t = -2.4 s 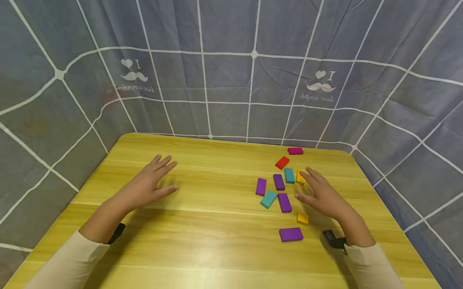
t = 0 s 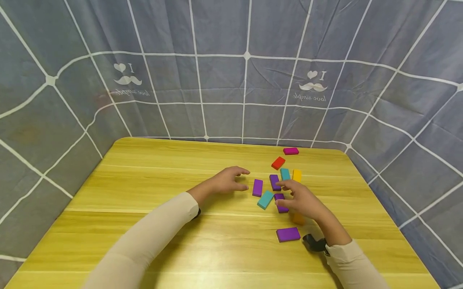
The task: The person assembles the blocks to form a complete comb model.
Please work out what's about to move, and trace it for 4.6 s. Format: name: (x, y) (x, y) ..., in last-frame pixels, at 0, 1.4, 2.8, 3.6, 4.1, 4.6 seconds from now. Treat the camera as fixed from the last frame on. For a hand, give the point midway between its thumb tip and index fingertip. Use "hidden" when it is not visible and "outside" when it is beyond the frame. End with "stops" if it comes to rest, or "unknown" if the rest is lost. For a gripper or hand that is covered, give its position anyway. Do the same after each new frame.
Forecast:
left hand: (246, 180) (254, 188) (255, 188) (255, 189) (255, 189) (249, 186)
right hand: (273, 195) (264, 200) (264, 200) (263, 201) (264, 199) (265, 196)

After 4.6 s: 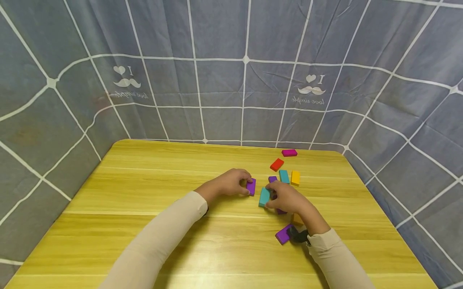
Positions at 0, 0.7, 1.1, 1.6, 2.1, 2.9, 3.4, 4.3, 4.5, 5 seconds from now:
purple rectangular block: (251, 187) (228, 166) (224, 165) stops
teal rectangular block: (265, 197) (258, 193) (255, 192) (254, 192) (246, 185) (228, 177) (226, 178) stops
left hand: (248, 188) (226, 167) (221, 166) stops
right hand: (264, 198) (258, 192) (255, 192) (254, 192) (245, 184) (227, 176) stops

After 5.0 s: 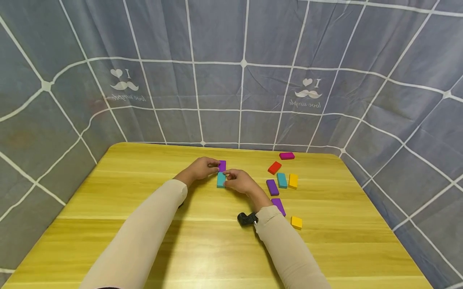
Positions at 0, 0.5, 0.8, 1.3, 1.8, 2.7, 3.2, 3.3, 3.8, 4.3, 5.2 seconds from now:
dark purple rectangular block: (273, 187) (273, 187) (273, 187) (273, 187) (273, 187) (271, 188) (271, 187) (271, 187) (269, 186) (264, 181) (238, 183)
left hand: (217, 167) (217, 173) (217, 175) stops
right hand: (221, 178) (229, 174) (245, 168) (266, 177) (273, 185) (271, 187) (269, 188) (270, 188) (269, 186) (264, 181) (237, 184)

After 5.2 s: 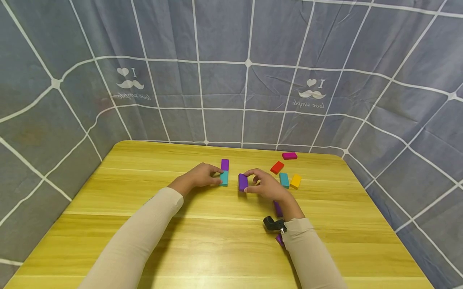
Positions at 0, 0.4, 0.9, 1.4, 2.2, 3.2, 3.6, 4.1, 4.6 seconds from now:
dark purple rectangular block: (243, 182) (234, 186) (226, 191) (225, 195) stops
right hand: (242, 183) (232, 186) (224, 192) (223, 195) (221, 193) (221, 190) (222, 190) (232, 182) (273, 193)

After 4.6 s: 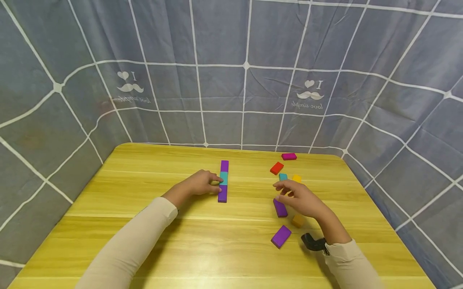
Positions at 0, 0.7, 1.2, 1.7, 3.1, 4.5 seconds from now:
small yellow square block: (298, 221) (298, 220) (298, 220) (297, 219) (273, 201) (237, 202)
right hand: (272, 194) (296, 218) (296, 220) (296, 220) (273, 203) (236, 204)

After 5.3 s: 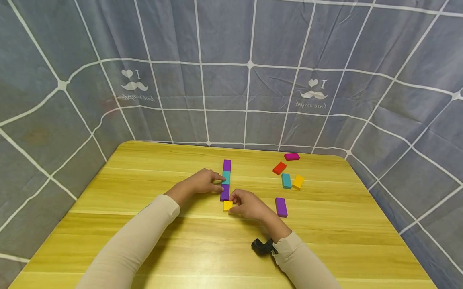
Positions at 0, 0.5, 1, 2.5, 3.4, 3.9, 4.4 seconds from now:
left hand: (222, 186) (222, 186) (222, 186) (222, 185) (224, 196) stops
right hand: (227, 208) (226, 207) (224, 206) (273, 194) (280, 201) (279, 203) (278, 205)

